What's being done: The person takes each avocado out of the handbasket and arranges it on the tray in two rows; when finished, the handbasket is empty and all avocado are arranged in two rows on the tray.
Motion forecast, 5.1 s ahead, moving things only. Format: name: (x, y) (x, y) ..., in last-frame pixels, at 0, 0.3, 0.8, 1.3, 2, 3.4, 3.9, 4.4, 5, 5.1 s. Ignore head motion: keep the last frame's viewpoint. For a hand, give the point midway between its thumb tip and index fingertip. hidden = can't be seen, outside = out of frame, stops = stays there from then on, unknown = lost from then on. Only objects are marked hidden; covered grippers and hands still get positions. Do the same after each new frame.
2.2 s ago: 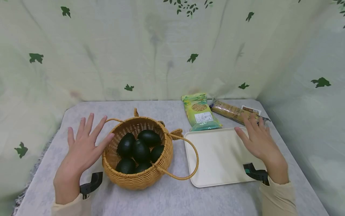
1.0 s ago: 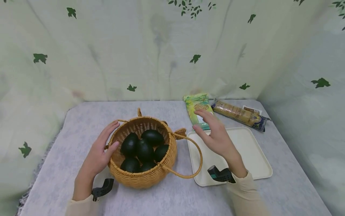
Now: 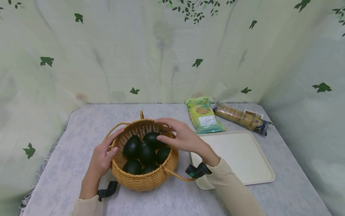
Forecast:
right hand: (152, 131) (142, 133) (134, 138) (134, 136) (128, 141) (133, 149) (135, 151) stops

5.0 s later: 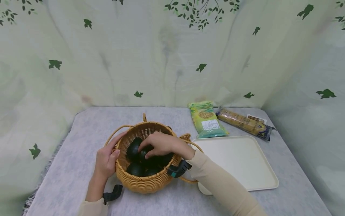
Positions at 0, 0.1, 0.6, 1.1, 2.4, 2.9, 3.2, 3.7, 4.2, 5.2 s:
dark green avocado: (147, 155) (147, 155) (145, 153) (144, 150) (157, 140) (165, 137) (171, 137) (181, 138) (189, 138) (201, 137)
right hand: (136, 155) (137, 154) (135, 151) (137, 145) (155, 132) (164, 130) (171, 129) (182, 130) (190, 132) (201, 131)

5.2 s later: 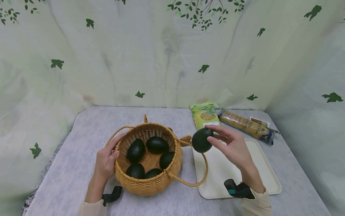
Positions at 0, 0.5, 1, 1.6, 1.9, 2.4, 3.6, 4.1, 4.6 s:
dark green avocado: (203, 140) (207, 139) (207, 138) (207, 141) (205, 144) (206, 146) (203, 149) (204, 151) (206, 150)
right hand: (202, 133) (206, 132) (206, 131) (203, 133) (201, 136) (200, 138) (196, 145) (198, 145) (200, 145)

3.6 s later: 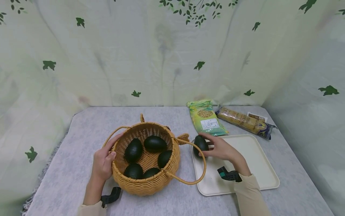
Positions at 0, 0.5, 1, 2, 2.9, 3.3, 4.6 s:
dark green avocado: (201, 146) (201, 149) (203, 148) (207, 148) stops
right hand: (194, 143) (196, 143) (198, 142) (199, 143) (195, 130) (189, 128) (159, 130)

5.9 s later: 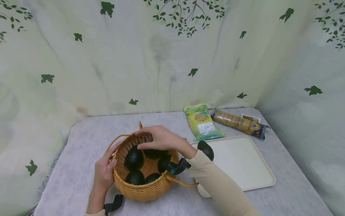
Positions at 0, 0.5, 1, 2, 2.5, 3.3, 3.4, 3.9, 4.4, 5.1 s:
dark green avocado: (134, 158) (134, 158) (134, 159) (134, 158) (132, 160) (131, 163) (131, 163) (132, 165) (132, 165) (134, 162)
right hand: (132, 141) (127, 147) (125, 151) (127, 153) (128, 153) (126, 157) (125, 158) (126, 161) (127, 159) (126, 157)

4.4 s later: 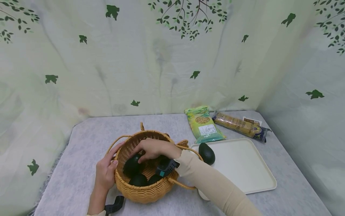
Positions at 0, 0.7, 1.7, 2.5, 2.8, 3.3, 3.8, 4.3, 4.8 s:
dark green avocado: (134, 166) (136, 163) (137, 160) (143, 158) (146, 156) (154, 151) (162, 150) (172, 147) (182, 146)
right hand: (129, 160) (128, 158) (133, 153) (139, 151) (143, 149) (152, 145) (162, 143) (174, 141) (183, 141)

